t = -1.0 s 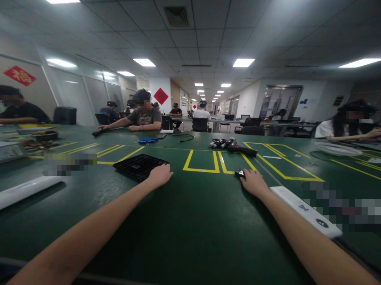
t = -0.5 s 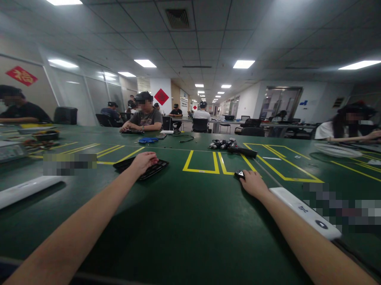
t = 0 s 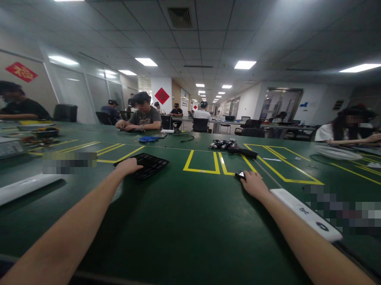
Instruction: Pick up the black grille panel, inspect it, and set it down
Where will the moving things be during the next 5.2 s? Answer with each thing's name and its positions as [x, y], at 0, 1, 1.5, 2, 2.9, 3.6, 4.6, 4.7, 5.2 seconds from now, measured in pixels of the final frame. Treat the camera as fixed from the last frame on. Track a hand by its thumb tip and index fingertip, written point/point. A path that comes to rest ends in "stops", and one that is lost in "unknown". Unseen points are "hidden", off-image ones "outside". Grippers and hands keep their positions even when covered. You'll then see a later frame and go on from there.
black grille panel: [143, 165] [208, 179] [215, 184] [216, 188] [215, 187] [214, 187] [215, 187] [215, 187] [212, 185]
left hand: [143, 167]/[136, 167] [204, 180]/[186, 180] [205, 186]/[189, 184] [194, 172]/[193, 172] [204, 179]/[199, 182] [201, 182]/[198, 188] [196, 176]/[197, 177] [203, 187]/[201, 177] [202, 184]/[198, 179]
right hand: [242, 178]/[243, 175] [214, 190]/[210, 177] [212, 188]/[206, 179] [212, 190]/[205, 180] unknown

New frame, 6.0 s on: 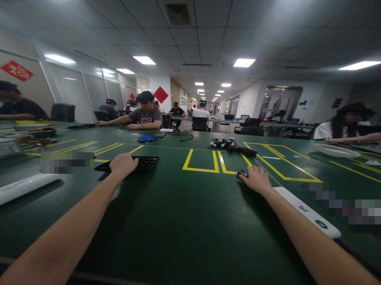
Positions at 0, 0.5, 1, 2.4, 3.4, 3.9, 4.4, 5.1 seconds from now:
black grille panel: [130, 165] [131, 166] [131, 166] [134, 164] [216, 183] [215, 184] stops
left hand: [140, 158]/[133, 162] [179, 172]/[180, 173] [191, 180]/[192, 179] [138, 153]/[132, 155] [209, 185]/[206, 177] [195, 175]/[192, 179] [201, 179]/[198, 182] [202, 180]/[198, 185]
right hand: [241, 173]/[246, 169] [216, 185]/[214, 179] [215, 188]/[211, 183] [244, 175]/[246, 171] unknown

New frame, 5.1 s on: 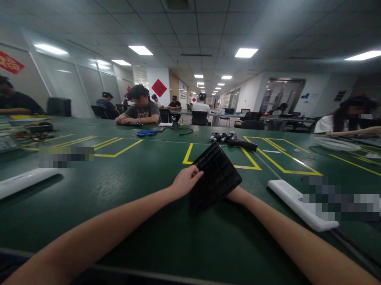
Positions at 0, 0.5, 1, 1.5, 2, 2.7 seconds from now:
black grille panel: [214, 177] [216, 177] [209, 167] [153, 159] stops
left hand: [202, 173]/[198, 178] [198, 171]/[196, 168] [195, 170]/[191, 167] [158, 158]/[149, 160] [195, 177]/[196, 178] [193, 173]/[189, 173]

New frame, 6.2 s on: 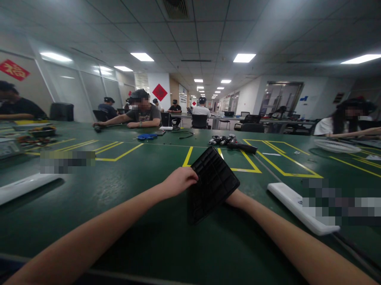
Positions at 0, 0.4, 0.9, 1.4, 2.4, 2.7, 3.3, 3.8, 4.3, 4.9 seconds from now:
black grille panel: [213, 184] [212, 183] [213, 183] [212, 184] [157, 159] [151, 162] stops
left hand: [195, 182]/[197, 183] [194, 181]/[197, 182] [197, 182]/[199, 182] [198, 181]/[196, 179] [162, 160]/[152, 164] [157, 159]/[152, 159] [196, 184]/[201, 182] [198, 184]/[196, 183] [182, 167]/[182, 169] [157, 163]/[148, 167]
right hand: [208, 186]/[201, 174] [209, 187]/[201, 173] [210, 188]/[201, 176] [208, 188]/[200, 177] [245, 170]/[245, 166] [242, 168]/[245, 162] [205, 190]/[203, 183] [240, 174]/[242, 170] stops

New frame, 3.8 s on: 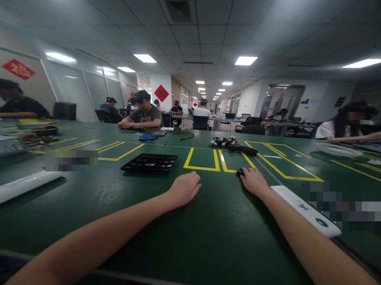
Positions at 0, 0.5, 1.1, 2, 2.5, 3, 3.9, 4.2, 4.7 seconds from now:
black grille panel: [149, 164] [149, 164] [151, 163] [218, 182] [217, 186] stops
left hand: [199, 185]/[197, 184] [184, 168]/[184, 170] [159, 164]/[150, 168] [206, 183]/[202, 179] [198, 177]/[200, 177] [200, 177]/[201, 178] [202, 182]/[199, 187] [202, 182]/[202, 183] [195, 173]/[194, 175]
right hand: [241, 176]/[242, 172] [242, 175]/[243, 172] [243, 175]/[243, 171] [214, 184]/[207, 176] [211, 187]/[204, 175] stops

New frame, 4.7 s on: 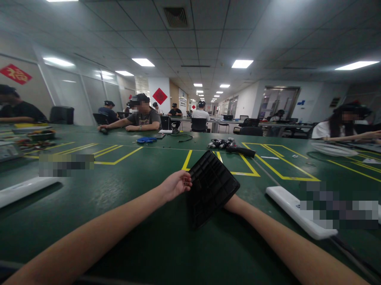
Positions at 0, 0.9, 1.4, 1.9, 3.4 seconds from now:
black grille panel: [211, 188] [154, 167] stops
left hand: [191, 176]/[190, 178] [160, 166]/[151, 170] [181, 180]/[192, 177] [196, 200]/[200, 199] [153, 171]/[147, 172]
right hand: [206, 190]/[198, 178] [237, 176]/[235, 171] [205, 192]/[204, 180] [216, 181]/[213, 174] [236, 177]/[239, 172]

